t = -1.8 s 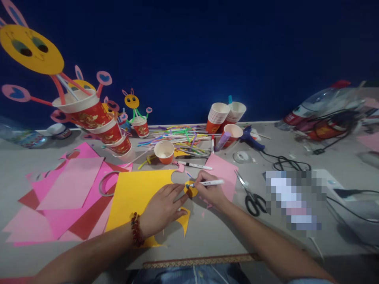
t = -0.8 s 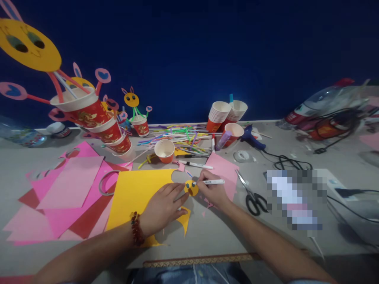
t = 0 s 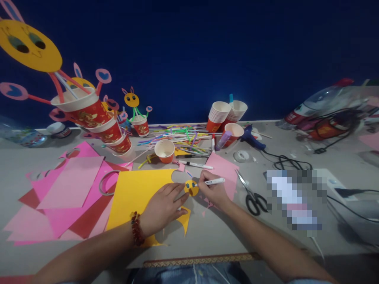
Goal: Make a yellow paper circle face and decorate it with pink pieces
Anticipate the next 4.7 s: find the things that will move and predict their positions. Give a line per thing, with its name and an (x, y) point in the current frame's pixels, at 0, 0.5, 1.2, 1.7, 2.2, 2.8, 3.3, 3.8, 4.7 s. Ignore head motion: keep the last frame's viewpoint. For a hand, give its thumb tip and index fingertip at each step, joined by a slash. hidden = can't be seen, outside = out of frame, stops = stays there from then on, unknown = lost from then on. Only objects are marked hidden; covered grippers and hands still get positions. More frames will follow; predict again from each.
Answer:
white marker with blue band: (212, 182) (213, 182) (243, 177) (234, 221) (237, 235) outside (264, 261) (208, 170) (197, 168)
left hand: (186, 211)/(189, 195) (186, 211)/(189, 195) (184, 202)/(185, 198) (199, 223)/(184, 225) (210, 231)/(196, 231) (205, 260)/(206, 228) (205, 235)/(217, 206) (182, 198)/(187, 198) (184, 199)/(190, 197)
right hand: (200, 182)/(203, 186) (200, 182)/(204, 186) (218, 173)/(216, 173) (212, 210)/(216, 216) (213, 221)/(217, 228) (203, 253)/(206, 253) (209, 236)/(210, 238) (222, 165)/(204, 165) (203, 166)/(201, 166)

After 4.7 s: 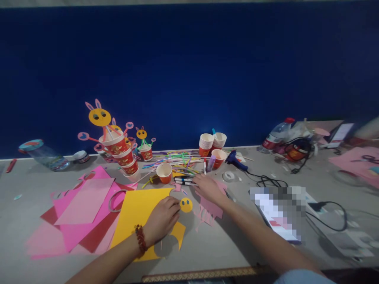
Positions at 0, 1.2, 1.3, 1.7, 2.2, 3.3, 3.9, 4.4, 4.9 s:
thin black pen: hidden hidden hidden (202, 198) (228, 194) (201, 203) stops
left hand: (179, 212)/(184, 210) (180, 204)/(181, 194) (178, 197)/(179, 185) (184, 205)/(184, 204) (173, 221)/(168, 235) (184, 233)/(184, 225) stops
right hand: (196, 185)/(194, 185) (197, 172)/(196, 174) (198, 173)/(197, 176) (192, 195)/(193, 196) (218, 185)/(222, 197) (191, 202)/(191, 206) stops

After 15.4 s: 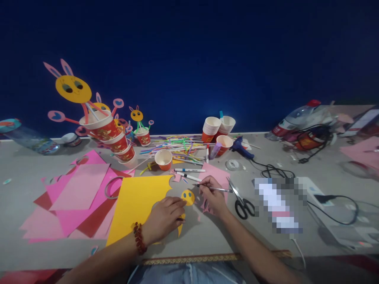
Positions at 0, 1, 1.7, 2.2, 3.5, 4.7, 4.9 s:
thin black pen: (212, 188) (213, 188) (215, 220) (216, 224) (212, 228) (209, 191) (209, 190)
left hand: (184, 221)/(185, 214) (184, 218)/(185, 216) (192, 228)/(183, 231) (195, 230)/(187, 232) (201, 246)/(192, 239) (190, 228)/(188, 216) (189, 228)/(188, 216)
right hand: (201, 185)/(202, 186) (201, 185)/(203, 186) (205, 219)/(207, 221) (204, 222)/(206, 226) (197, 231)/(200, 235) (198, 191)/(199, 194) (198, 192)/(199, 195)

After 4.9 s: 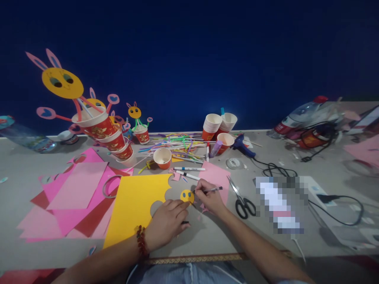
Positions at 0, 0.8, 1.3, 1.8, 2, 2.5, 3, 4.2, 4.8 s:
thin black pen: (209, 190) (208, 190) (208, 190) (208, 191) (208, 191) (210, 192) (203, 190) stops
right hand: (198, 191)/(199, 194) (197, 191)/(198, 194) (197, 190)/(198, 193) (197, 190)/(198, 193) (197, 190)/(198, 193) (197, 190)/(199, 193) (192, 191)/(193, 194) stops

